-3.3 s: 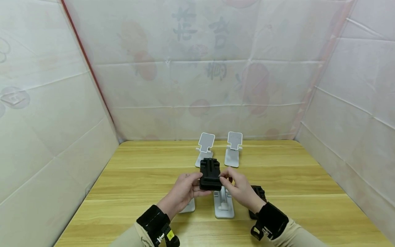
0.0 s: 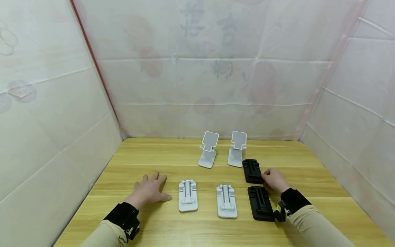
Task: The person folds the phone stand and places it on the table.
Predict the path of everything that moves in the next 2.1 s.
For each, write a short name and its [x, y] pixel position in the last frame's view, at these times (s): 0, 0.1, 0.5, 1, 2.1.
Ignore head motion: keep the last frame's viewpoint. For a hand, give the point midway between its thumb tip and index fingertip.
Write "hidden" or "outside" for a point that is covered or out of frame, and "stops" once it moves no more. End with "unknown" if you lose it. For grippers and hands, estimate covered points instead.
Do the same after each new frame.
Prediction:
right hand: [262, 179] [262, 176] [260, 167] [249, 151] [242, 144]

